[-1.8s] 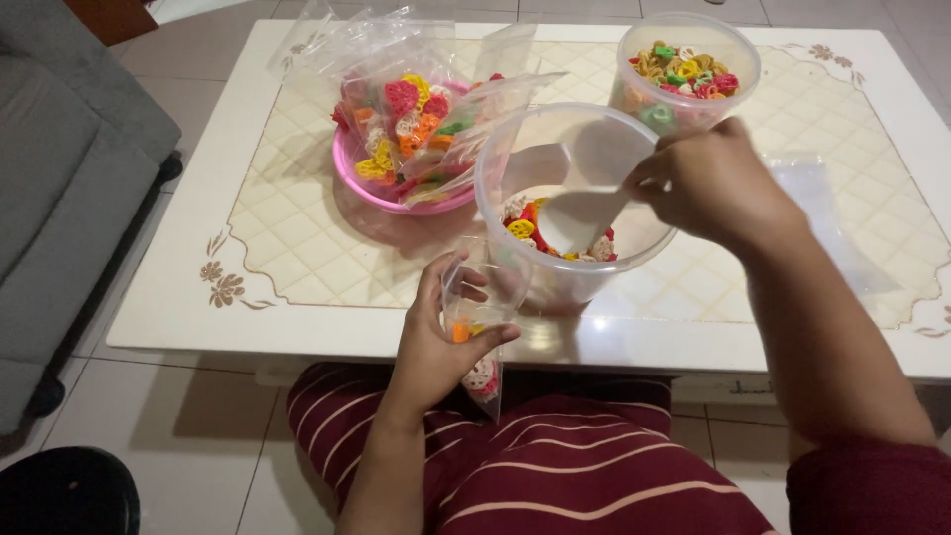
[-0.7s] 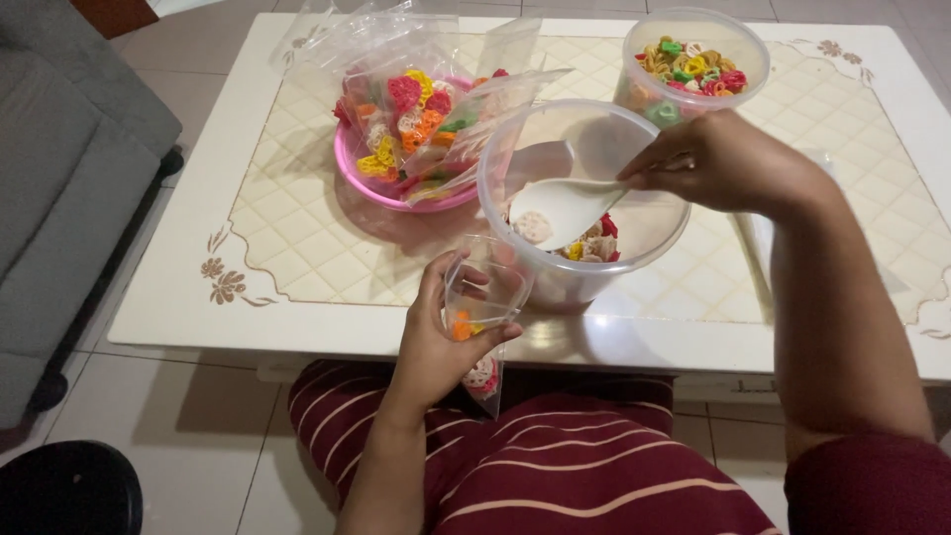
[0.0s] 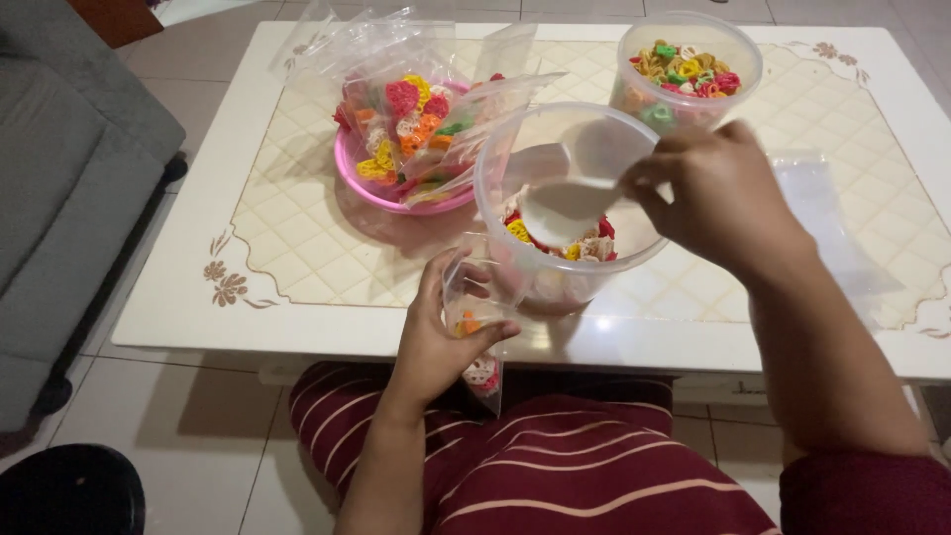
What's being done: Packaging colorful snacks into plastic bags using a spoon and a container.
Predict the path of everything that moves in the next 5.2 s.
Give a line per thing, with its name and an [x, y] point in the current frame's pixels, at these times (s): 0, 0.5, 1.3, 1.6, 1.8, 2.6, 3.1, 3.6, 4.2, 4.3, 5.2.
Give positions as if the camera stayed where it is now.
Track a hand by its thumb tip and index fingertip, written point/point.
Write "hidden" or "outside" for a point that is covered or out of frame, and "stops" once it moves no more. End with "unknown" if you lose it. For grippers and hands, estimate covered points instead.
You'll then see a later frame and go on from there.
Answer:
white plastic spoon: [591, 202] [608, 189] stops
clear plastic bag of colorful snacks: [478, 325] [488, 337] [523, 292] [525, 290] [522, 274] [504, 287] [506, 289] [517, 293] [513, 295] [512, 291] [574, 279]
left hand: [514, 331]/[470, 250] [409, 344]/[476, 188] [530, 340]/[511, 316] [538, 336]/[523, 314] [542, 315]/[528, 295] [509, 293]/[507, 297] [525, 310]/[512, 309] [529, 324]/[516, 314] [527, 311]/[516, 317] [523, 315]/[514, 312] [570, 305]/[554, 253]
right hand: [631, 188]/[617, 186] [545, 412]/[506, 336] [541, 346]/[537, 332] [542, 335]/[541, 325] [548, 309]/[546, 292] [521, 311]/[521, 315] [520, 312]/[523, 320] [522, 312]/[528, 317] [515, 317]/[525, 322] [516, 322]/[521, 322] [589, 299]/[588, 285]

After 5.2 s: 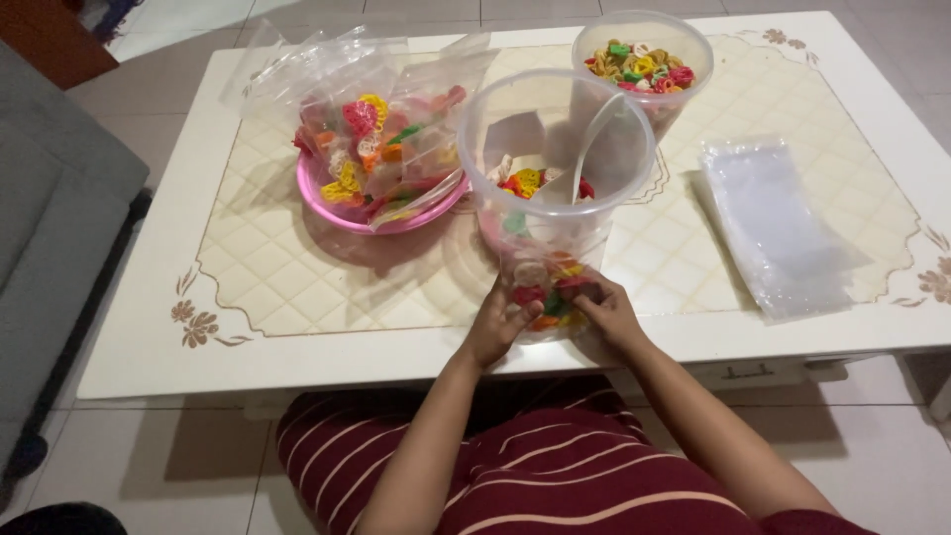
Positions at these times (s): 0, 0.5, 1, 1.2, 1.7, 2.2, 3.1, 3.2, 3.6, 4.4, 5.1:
clear plastic bag of colorful snacks: [547, 279] [539, 300] [530, 313] [527, 308] [526, 309] [527, 306] [512, 283] [507, 280] [510, 281] [521, 292] [537, 309]
left hand: [544, 306]/[525, 255] [543, 311]/[538, 312] [524, 310]/[514, 326] [520, 307]/[510, 325] [533, 317]/[516, 323] [525, 308]/[517, 321] [531, 315]/[513, 316] [527, 310]/[510, 313] [536, 318]/[515, 322] [522, 305]/[522, 306] [534, 314]/[527, 316]
right hand: [564, 298]/[562, 283] [544, 307]/[543, 301] [536, 305]/[537, 316] [539, 301]/[544, 315] [537, 291]/[531, 309] [541, 288]/[545, 312] [537, 317]/[535, 305] [534, 327]/[531, 310] [538, 319]/[534, 311] [532, 322]/[530, 319] [540, 303]/[539, 312]

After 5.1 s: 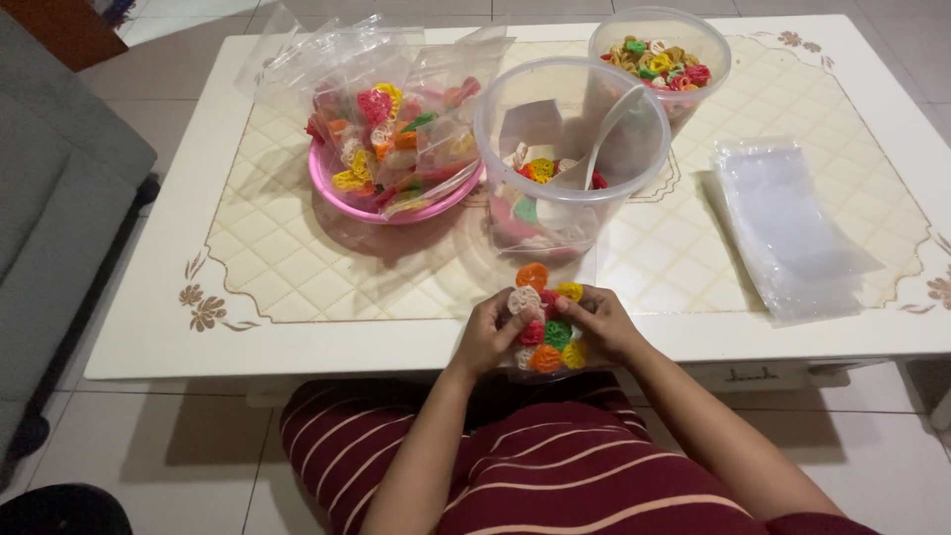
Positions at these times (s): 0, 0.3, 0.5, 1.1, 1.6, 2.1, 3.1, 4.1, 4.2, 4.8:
clear plastic bag of colorful snacks: [545, 305] [540, 307] [541, 306] [545, 306] [546, 302] [548, 299] [545, 301] [543, 349] stops
left hand: [543, 309]/[535, 311] [534, 305]/[525, 310] [540, 308]/[530, 311] [553, 310]/[534, 305] [551, 316]/[534, 305] [560, 328]/[543, 309] [552, 314]/[535, 307] [544, 296]/[539, 299] stops
right hand: [548, 298]/[546, 308] [546, 303]/[539, 303] [549, 303]/[541, 304] [548, 303]/[540, 298] [551, 305]/[543, 292] [556, 304]/[546, 291] [547, 313]/[543, 305] [545, 292]/[538, 289] stops

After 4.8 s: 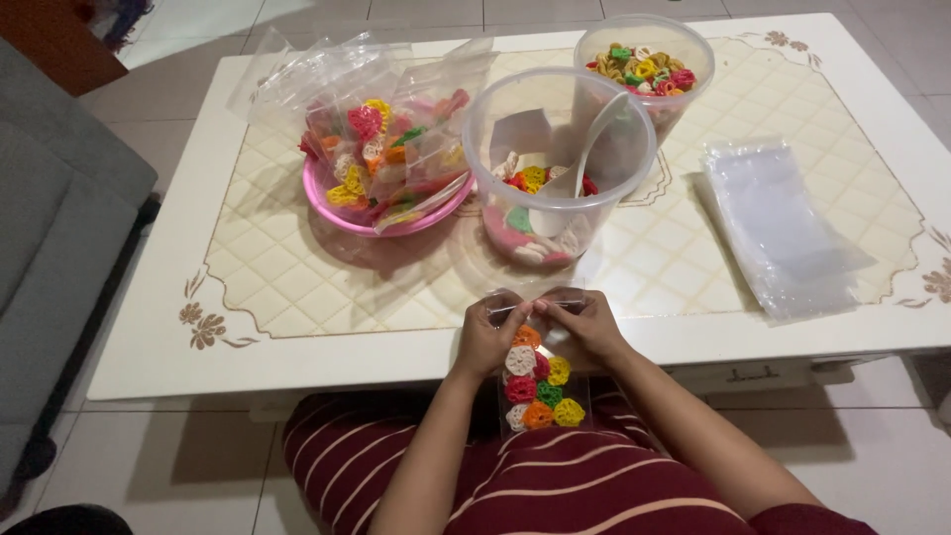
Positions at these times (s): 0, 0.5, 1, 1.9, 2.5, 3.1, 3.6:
clear plastic bag of colorful snacks: [541, 361] [540, 360] [539, 366] [535, 357] [233, 113] [377, 118] [377, 118]
left hand: [536, 304]/[531, 312] [530, 303]/[524, 304] [538, 311]/[531, 312] [511, 299]/[516, 305] [137, 76]/[168, 67] [338, 136]/[287, 116] [503, 279]/[502, 268]
right hand: [533, 304]/[532, 305] [534, 302]/[532, 302] [530, 311]/[532, 309] [556, 295]/[558, 304] [581, 273]/[555, 286] [576, 278]/[554, 285] [731, 241]/[747, 233]

